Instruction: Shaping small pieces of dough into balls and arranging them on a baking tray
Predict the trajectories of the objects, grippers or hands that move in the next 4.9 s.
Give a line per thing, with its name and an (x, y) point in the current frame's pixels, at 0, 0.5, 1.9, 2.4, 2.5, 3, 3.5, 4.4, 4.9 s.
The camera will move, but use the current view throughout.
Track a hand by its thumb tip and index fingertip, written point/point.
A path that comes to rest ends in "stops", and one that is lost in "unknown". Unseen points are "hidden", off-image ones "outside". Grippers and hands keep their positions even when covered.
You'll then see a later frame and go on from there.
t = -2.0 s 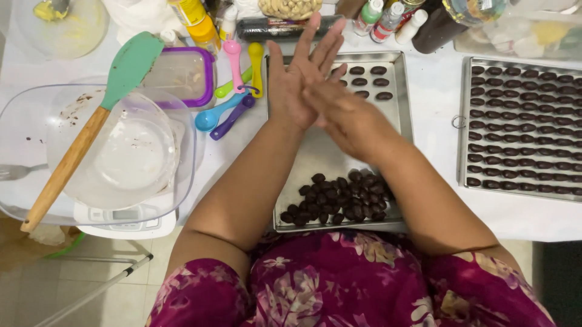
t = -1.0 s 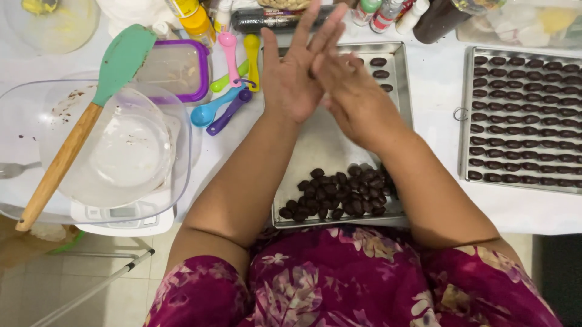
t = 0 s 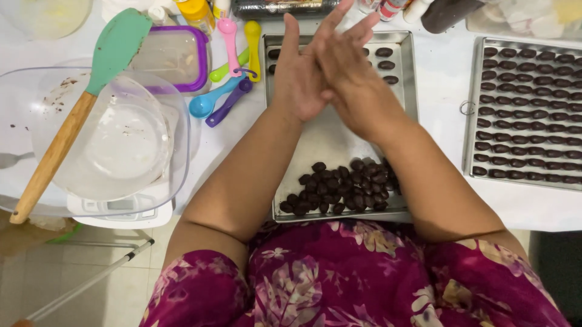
dark oval dough piece: hidden hidden (312, 81) (351, 66) (346, 75) (343, 82) (346, 82) (352, 82) (352, 81)
left hand: (284, 16)/(348, 3) (274, 16)/(336, 1) (281, 22)/(327, 2) (254, 24)/outside (256, 22)/outside (263, 22)/(295, 1) (272, 21)/outside (340, 78)/(359, 68) (334, 75)/(350, 59)
right hand: (321, 102)/(309, 51) (313, 122)/(297, 87) (317, 87)/(309, 63) (353, 70)/(348, 52) (349, 81)/(342, 64) (352, 80)/(345, 67) (390, 136)/(375, 127) (372, 84)/(368, 71) (356, 87)/(355, 72)

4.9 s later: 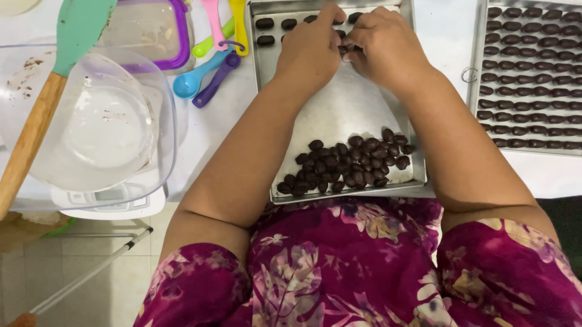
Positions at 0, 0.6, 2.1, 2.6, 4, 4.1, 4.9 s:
left hand: (324, 45)/(340, 26) (333, 28)/(346, 9) outside outside outside outside outside
right hand: (348, 58)/(346, 41) (391, 120)/(380, 113) (311, 67)/(295, 23) (298, 95)/(276, 60) (302, 88)/(281, 56) (302, 80)/(287, 41) (311, 64)/(307, 15)

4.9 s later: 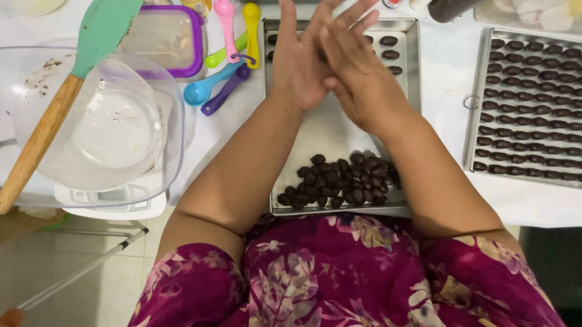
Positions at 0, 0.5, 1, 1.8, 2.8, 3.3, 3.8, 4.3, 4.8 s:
dark oval dough piece: (323, 55) (316, 58) hidden hidden hidden hidden hidden (312, 45) (294, 60)
right hand: (322, 81)/(322, 36) (323, 87)/(314, 47) (315, 98)/(303, 61) (316, 97)/(307, 61) (312, 93)/(308, 54) (316, 99)/(311, 77) (307, 105)/(296, 67) (319, 81)/(319, 40) (308, 107)/(298, 72)

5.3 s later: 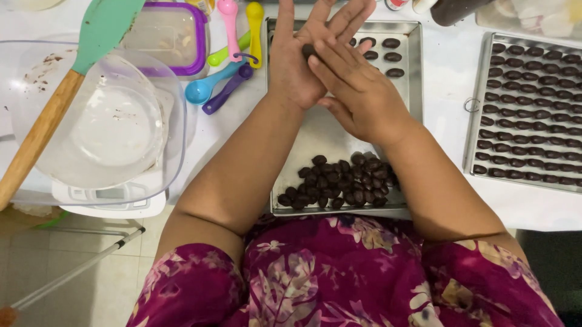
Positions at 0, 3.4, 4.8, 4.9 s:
left hand: outside (281, 0)/outside (266, 3)/outside (285, 9)/outside
right hand: (317, 97)/(311, 62) (373, 174)/(360, 168) (313, 108)/(302, 74) (303, 107)/(296, 76)

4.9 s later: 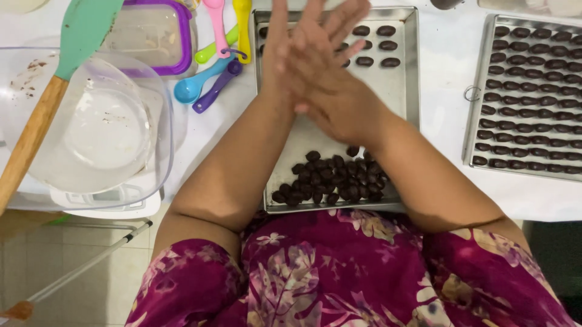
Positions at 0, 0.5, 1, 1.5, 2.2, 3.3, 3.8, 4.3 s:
dark oval dough piece: hidden (313, 45) hidden hidden hidden (291, 65) (300, 45) (290, 51)
right hand: (293, 104)/(282, 73) (320, 66)/(316, 23) (304, 104)/(291, 71) (304, 91)/(290, 54) (305, 87)/(297, 50) (303, 102)/(291, 69) (318, 84)/(310, 42) (303, 61)/(284, 36)

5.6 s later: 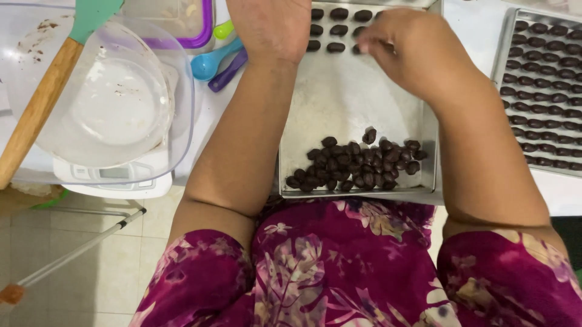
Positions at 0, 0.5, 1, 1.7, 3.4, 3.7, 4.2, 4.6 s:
dark oval dough piece: (369, 136) (373, 135) (337, 25) hidden (330, 41) hidden hidden hidden
right hand: (361, 48)/(356, 47) (371, 138)/(361, 132) (345, 30)/(336, 3) (329, 48)/(330, 4) (333, 42)/(331, 29) (337, 39)/(324, 35) (310, 87)/(298, 47) (312, 82)/(296, 41)

